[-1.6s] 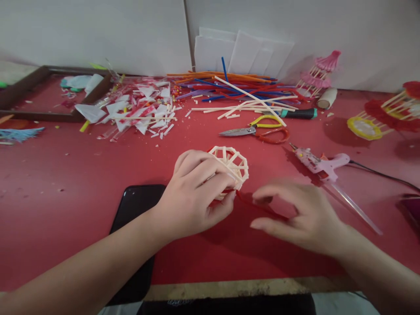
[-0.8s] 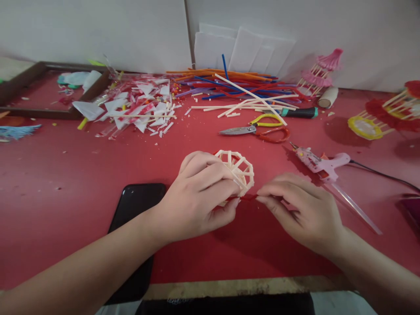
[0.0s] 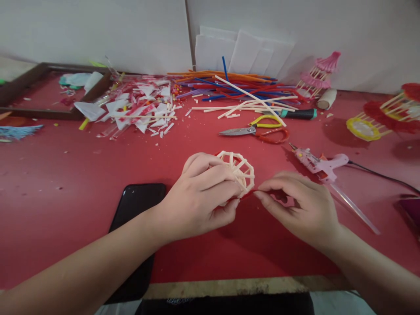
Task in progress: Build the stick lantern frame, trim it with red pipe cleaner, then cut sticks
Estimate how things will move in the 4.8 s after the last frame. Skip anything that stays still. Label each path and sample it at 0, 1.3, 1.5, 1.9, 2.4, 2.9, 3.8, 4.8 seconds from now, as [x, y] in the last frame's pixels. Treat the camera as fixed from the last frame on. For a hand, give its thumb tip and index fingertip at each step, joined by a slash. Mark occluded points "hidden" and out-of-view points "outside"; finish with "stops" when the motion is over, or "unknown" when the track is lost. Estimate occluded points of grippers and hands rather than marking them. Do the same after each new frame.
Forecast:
right hand: [261, 192]/[261, 194] [262, 194]/[264, 200] [262, 193]/[255, 185] [258, 197]/[249, 192] [256, 200]/[248, 198] [256, 199]/[248, 197] [255, 200]/[248, 196] [257, 203]/[251, 203]

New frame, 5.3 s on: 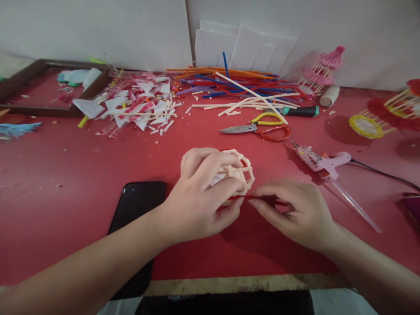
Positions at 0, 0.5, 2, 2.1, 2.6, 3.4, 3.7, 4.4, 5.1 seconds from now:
pink hot glue gun: [322, 163] [322, 163] hidden [336, 196] [311, 209] [310, 208] [310, 208] [313, 205] [317, 201]
right hand: [255, 201]/[252, 200] [253, 215]/[253, 211] unknown

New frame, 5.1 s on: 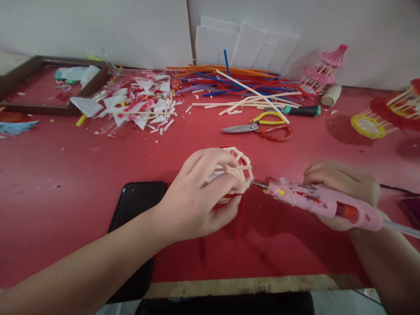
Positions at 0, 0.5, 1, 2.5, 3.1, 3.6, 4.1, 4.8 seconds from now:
wooden stick lantern frame: [231, 171] [231, 171] [231, 171] [233, 171] [233, 172] [238, 176] [240, 180] [245, 174]
red pipe cleaner: [241, 200] [242, 200] [242, 200] [246, 203] [251, 194] [256, 194] stops
pink hot glue gun: [320, 202] [321, 200] [319, 195] [316, 164] stops
left hand: [231, 192]/[236, 193] [231, 192]/[235, 194] [231, 192]/[237, 192] [236, 191]/[242, 190] [235, 191]/[243, 191] [240, 198]/[246, 201] [240, 201]/[248, 204] [241, 207]/[248, 194]
right hand: [311, 193]/[309, 191] [314, 191]/[311, 190] [310, 187]/[311, 187] [260, 240]/[246, 236] [272, 198]/[265, 197] [270, 192]/[266, 194] [267, 193]/[266, 196] [269, 197]/[260, 192]

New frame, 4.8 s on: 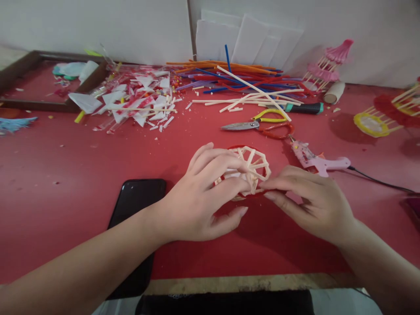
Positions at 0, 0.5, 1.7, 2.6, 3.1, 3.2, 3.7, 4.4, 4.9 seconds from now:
wooden stick lantern frame: [245, 171] [243, 173] [240, 174] [244, 180] [246, 184] [245, 184] [246, 184] [244, 185] [244, 189]
red pipe cleaner: [256, 192] [251, 202] [251, 197] [259, 208] [259, 214] [258, 214] [269, 181] [264, 175] [268, 179]
left hand: [241, 205]/[248, 192] [244, 202]/[251, 193] [239, 195]/[248, 194] [242, 201]/[250, 205] [241, 206]/[250, 210] [241, 207]/[250, 210] [241, 207]/[252, 207] [241, 208]/[250, 213] [241, 211]/[251, 218]
right hand: [269, 196]/[261, 191] [262, 204]/[252, 201] [259, 196]/[255, 198] [263, 183]/[265, 194] [261, 192]/[262, 200] [261, 191]/[262, 198] [268, 186]/[268, 192] [280, 180]/[264, 177] [284, 176]/[276, 173]

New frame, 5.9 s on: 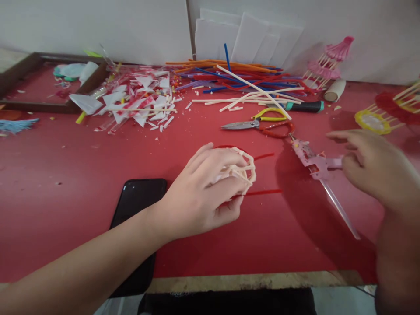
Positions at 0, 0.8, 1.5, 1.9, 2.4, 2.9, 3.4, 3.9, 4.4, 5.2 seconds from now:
red pipe cleaner: [253, 193] [252, 191] [253, 195] [253, 195] [254, 197] [254, 198] [251, 195] [251, 196] [250, 195] [241, 189]
pink hot glue gun: [318, 163] [318, 163] [318, 163] [318, 163] [318, 163] [318, 163] [318, 163] [318, 163] [318, 163] [331, 150]
left hand: [234, 193]/[244, 193] [238, 191]/[244, 189] [242, 193]/[250, 190] [244, 192]/[250, 192] [243, 190]/[248, 191] [244, 190]/[245, 189] [242, 189]/[247, 185] [240, 187]/[247, 186] [238, 187]/[245, 187] [231, 184]/[239, 182]
right hand: [342, 152]/[323, 137] [262, 191]/[255, 192] [261, 197]/[263, 203] [263, 198]/[266, 206] [262, 212]/[263, 209] [257, 205]/[257, 205] [256, 208]/[255, 203] [266, 215]/[254, 204] [277, 190]/[267, 187] [332, 162]/[324, 147]

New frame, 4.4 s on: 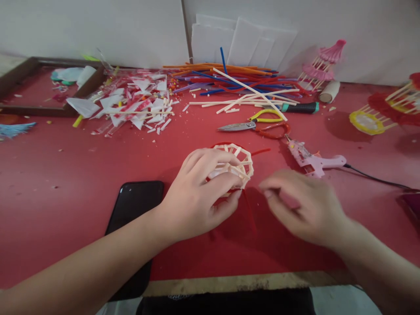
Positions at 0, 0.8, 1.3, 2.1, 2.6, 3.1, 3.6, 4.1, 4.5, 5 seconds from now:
wooden stick lantern frame: [231, 170] [225, 168] [222, 166] stops
red pipe cleaner: [245, 196] [237, 191] [236, 187] [233, 183] [233, 183] [234, 185] stops
pink hot glue gun: [313, 162] [326, 150] [323, 159] [314, 183] [302, 193] [299, 198] [299, 198] [301, 193] [303, 189] [304, 187]
left hand: [234, 188]/[240, 189] [228, 185]/[235, 184] [224, 183]/[230, 179] [220, 178]/[226, 174] [222, 179]/[228, 174] [221, 182]/[229, 178] stops
right hand: [272, 191]/[262, 188] [328, 162]/[320, 147] unknown

